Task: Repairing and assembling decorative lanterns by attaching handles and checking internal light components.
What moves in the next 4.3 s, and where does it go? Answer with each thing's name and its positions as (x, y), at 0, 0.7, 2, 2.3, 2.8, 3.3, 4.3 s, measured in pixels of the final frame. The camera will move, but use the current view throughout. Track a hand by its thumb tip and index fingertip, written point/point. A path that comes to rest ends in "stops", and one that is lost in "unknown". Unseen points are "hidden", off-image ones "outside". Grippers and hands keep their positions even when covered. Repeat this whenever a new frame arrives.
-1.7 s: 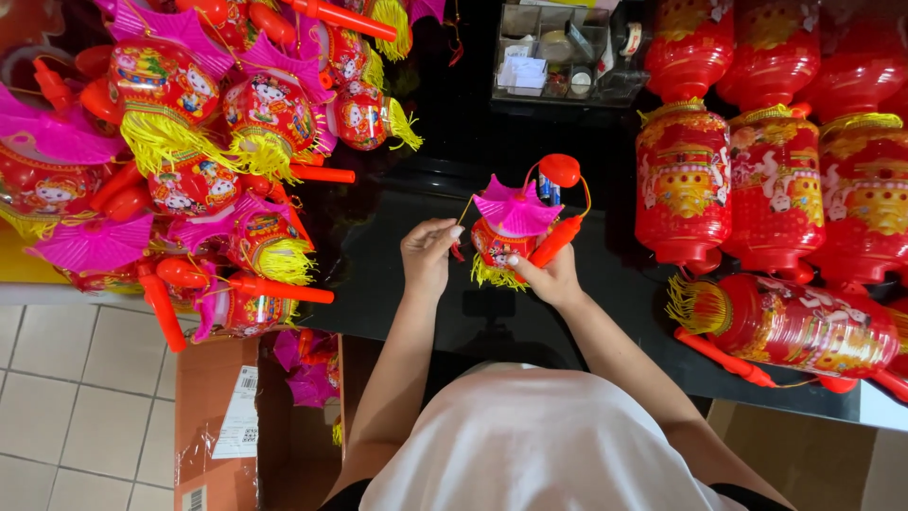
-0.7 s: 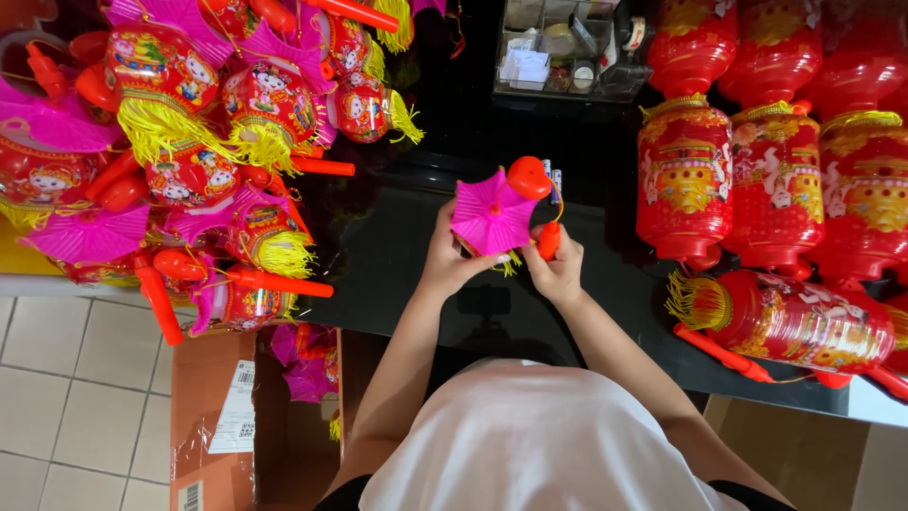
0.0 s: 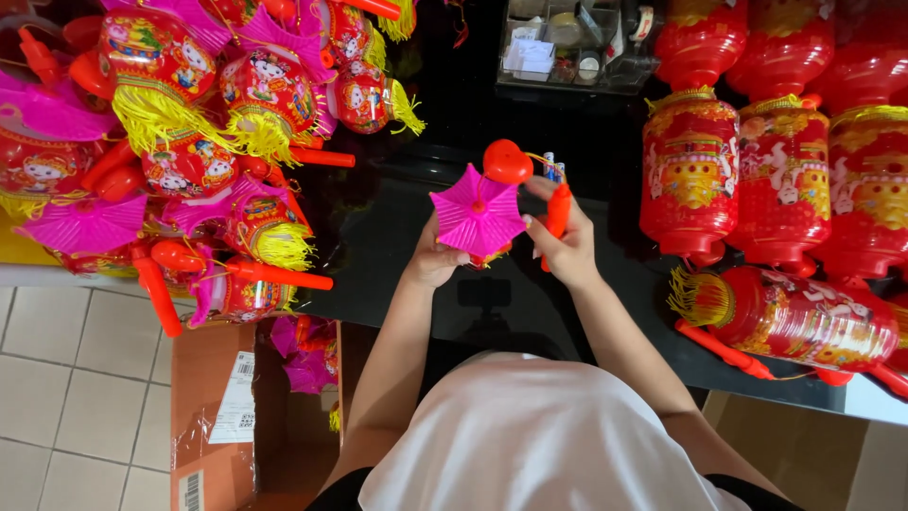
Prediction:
small red lantern with pink roof and yellow tassel: (477, 220) (474, 250) (527, 209) (537, 207) (531, 212) (508, 228) (514, 210)
red plastic lantern handle: (556, 220) (549, 223) (549, 239) stops
left hand: (468, 260)/(462, 201) (458, 251)/(466, 211) (516, 282)/(499, 211) (527, 272)/(504, 216) (490, 266)/(452, 207) (466, 243)/(473, 209) (520, 259)/(495, 221)
right hand: (527, 216)/(529, 186) (520, 227)/(519, 212) (517, 261)/(527, 200) (526, 254)/(534, 193) (515, 265)/(539, 209) (522, 256)/(523, 212) (527, 234)/(531, 192)

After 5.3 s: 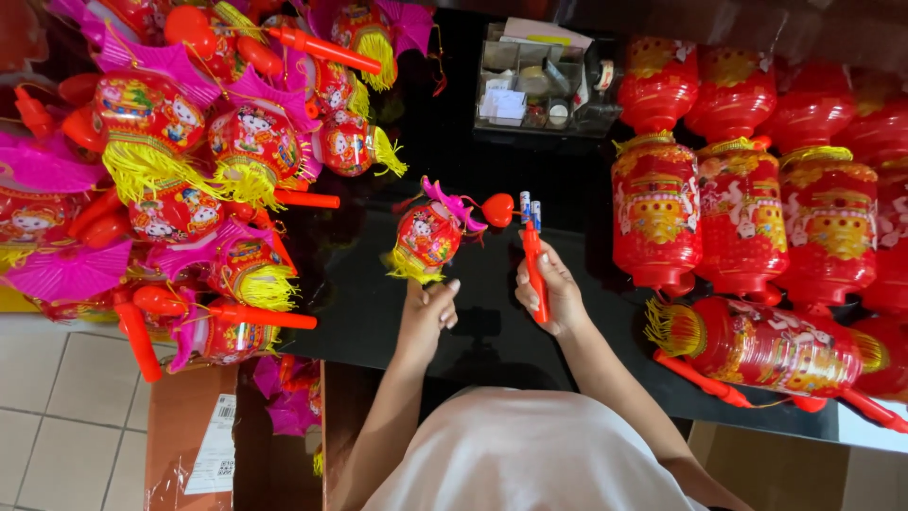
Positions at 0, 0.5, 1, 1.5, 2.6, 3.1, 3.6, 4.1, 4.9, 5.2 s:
red plastic lantern handle: (535, 271) (523, 281) (522, 283) (500, 263) (510, 257) stops
left hand: (458, 284)/(437, 285) (510, 261)/(498, 261) (525, 258)/(524, 255) (478, 233)/(481, 225) stops
right hand: (541, 254)/(525, 230) (522, 267)/(514, 238) (521, 272)/(525, 230) (514, 278)/(501, 253) (519, 275)/(522, 283) (526, 272)/(529, 287) (524, 269)/(532, 267) (517, 271)/(530, 259) (516, 269)/(513, 262) (513, 271)/(522, 258)

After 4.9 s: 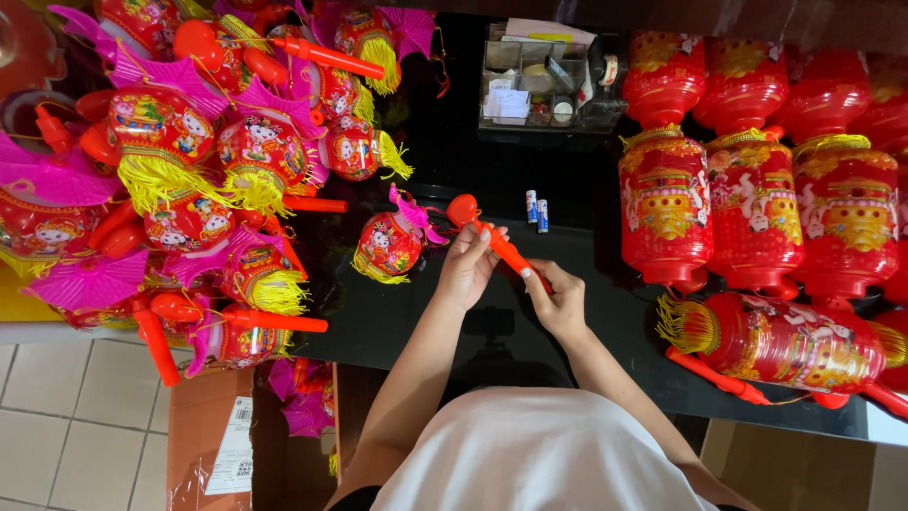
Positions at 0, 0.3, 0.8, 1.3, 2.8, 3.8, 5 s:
blue and white AA battery: (532, 206) (532, 206) (532, 206) (532, 206) (532, 206) (536, 199) (549, 219)
blue and white AA battery: (542, 214) (542, 214) (542, 214) (542, 214) hidden (545, 213) (567, 246)
left hand: (488, 231)/(487, 226) (489, 231)/(487, 227) (489, 232)/(489, 227) (487, 231)/(487, 227) (498, 239)/(484, 234) (505, 244)/(495, 239) (522, 262)/(506, 254)
right hand: (524, 270)/(521, 263) (520, 272)/(529, 259) (522, 273)/(528, 260) (529, 269)/(523, 263) (512, 218)/(530, 191) (529, 203)/(536, 186) (561, 213)/(566, 205)

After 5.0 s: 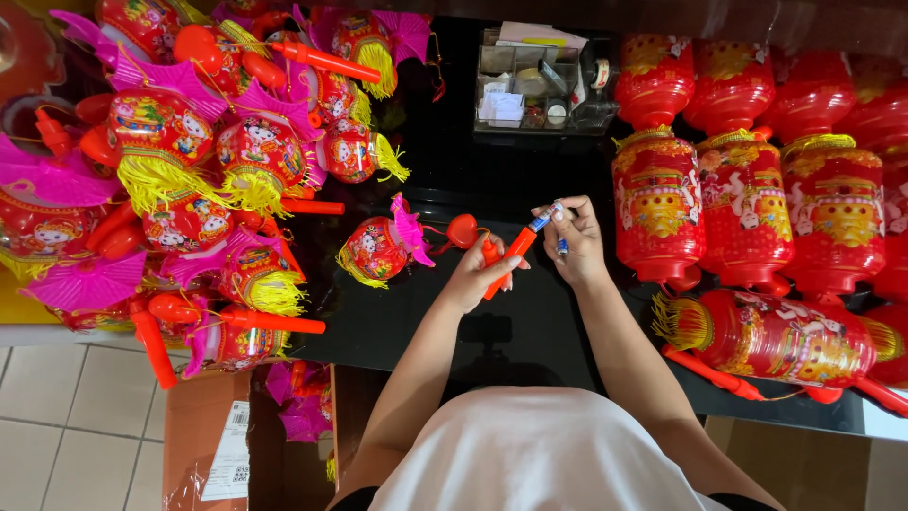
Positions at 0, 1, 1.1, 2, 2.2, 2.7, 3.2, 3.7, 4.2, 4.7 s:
red plastic lantern handle: (509, 261) (503, 256) (503, 259) (505, 259) (505, 259) (505, 259) (506, 259) (510, 262) (506, 257) (539, 237)
blue and white AA battery: (562, 246) (544, 232) (542, 229) (557, 224) (557, 222) (549, 224) (545, 217) (543, 218) hidden hidden
left hand: (518, 260)/(501, 253) (510, 251)/(497, 247) (511, 251)/(497, 247) (512, 252)/(497, 247) (512, 252)/(497, 248) (512, 252)/(497, 248) (514, 253)/(499, 249) (520, 258)/(504, 252) (514, 251)/(502, 247) (487, 228)/(493, 239)
right hand: (556, 212)/(560, 205) (540, 226)/(537, 196) (538, 222)/(539, 197) (568, 199)/(546, 215) (566, 209)/(544, 213) (549, 213)/(546, 193) (553, 211)/(565, 198) (554, 211)/(565, 203) (525, 231)/(523, 211) (554, 223)/(539, 216)

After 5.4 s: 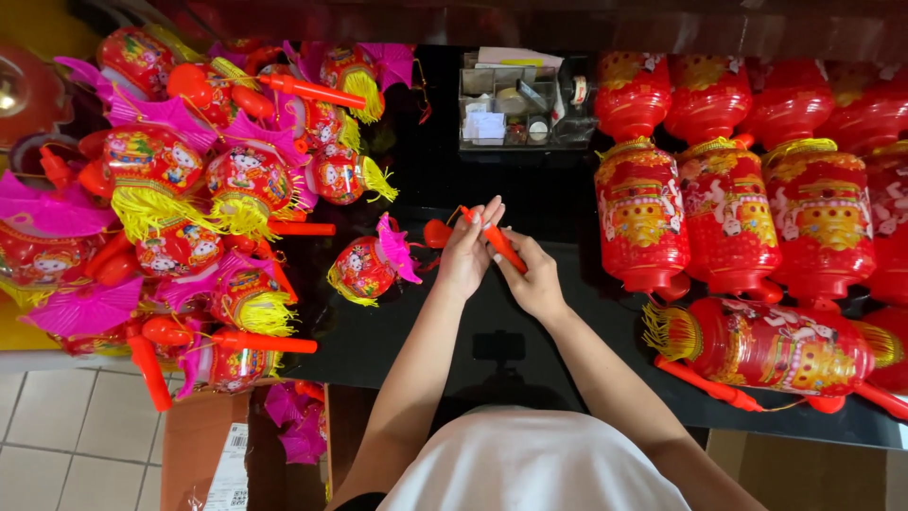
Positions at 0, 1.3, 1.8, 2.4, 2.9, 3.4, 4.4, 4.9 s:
red plastic lantern handle: (499, 244) (500, 249) (505, 252) (518, 262) (515, 263) (514, 263) (507, 264) (506, 263)
left hand: (480, 216)/(484, 209) (495, 228)/(497, 212) (496, 230)/(487, 226) (501, 243)/(499, 215) (499, 240)/(502, 218) (500, 238)/(496, 212) (498, 241)/(491, 233) (497, 240)/(494, 229)
right hand: (496, 256)/(502, 229) (503, 258)/(509, 243) (499, 261)/(500, 243) (523, 252)/(508, 247) (516, 254)/(504, 249) (514, 256)/(504, 255) (504, 261)/(499, 258) (503, 261)/(504, 253)

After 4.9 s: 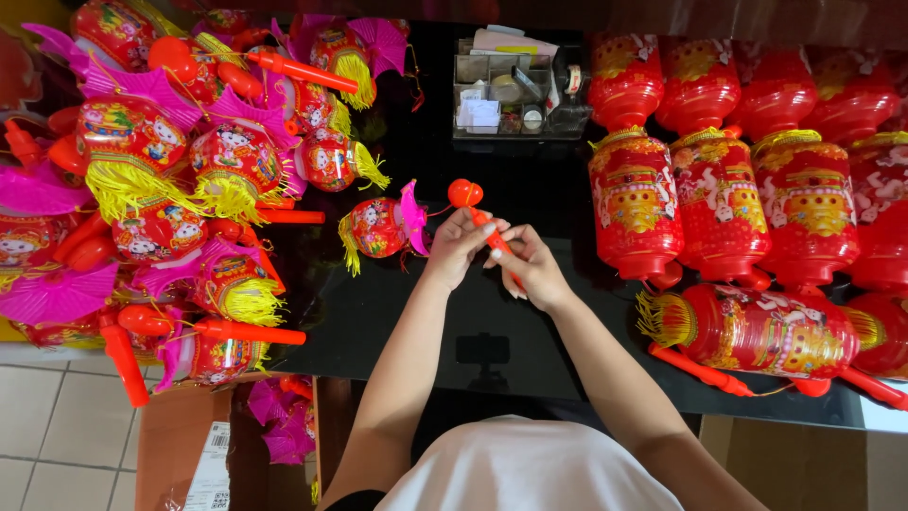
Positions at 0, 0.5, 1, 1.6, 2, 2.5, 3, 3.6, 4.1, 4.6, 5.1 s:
small red lantern with pink roof and yellow tassel: (382, 227) (382, 227) (382, 227) (382, 227) (460, 230) (464, 225) (511, 257) (485, 244) (496, 240) (506, 250) (493, 245)
red plastic lantern handle: (501, 250) (500, 243) (503, 252) (517, 223) (528, 219) (539, 219) (534, 240) (537, 247) (530, 246) (536, 228) (521, 224)
left hand: (492, 227)/(488, 216) (497, 230)/(494, 215) (496, 236)/(499, 214) (499, 271)/(499, 251) (441, 231)/(407, 185) (447, 245)/(416, 186) (474, 251)/(475, 230) (463, 252)/(466, 222) (459, 249)/(472, 231) (493, 274)/(481, 221) (490, 251)/(462, 213)
right hand: (499, 247)/(499, 240) (496, 252)/(503, 236) (509, 242)/(491, 250) (519, 229)/(511, 226) (531, 225)/(517, 237) (542, 218)/(523, 233) (537, 222)/(519, 230) (536, 228)/(522, 240) (531, 228)/(518, 230) (523, 238)/(527, 242) (519, 247)/(520, 236)

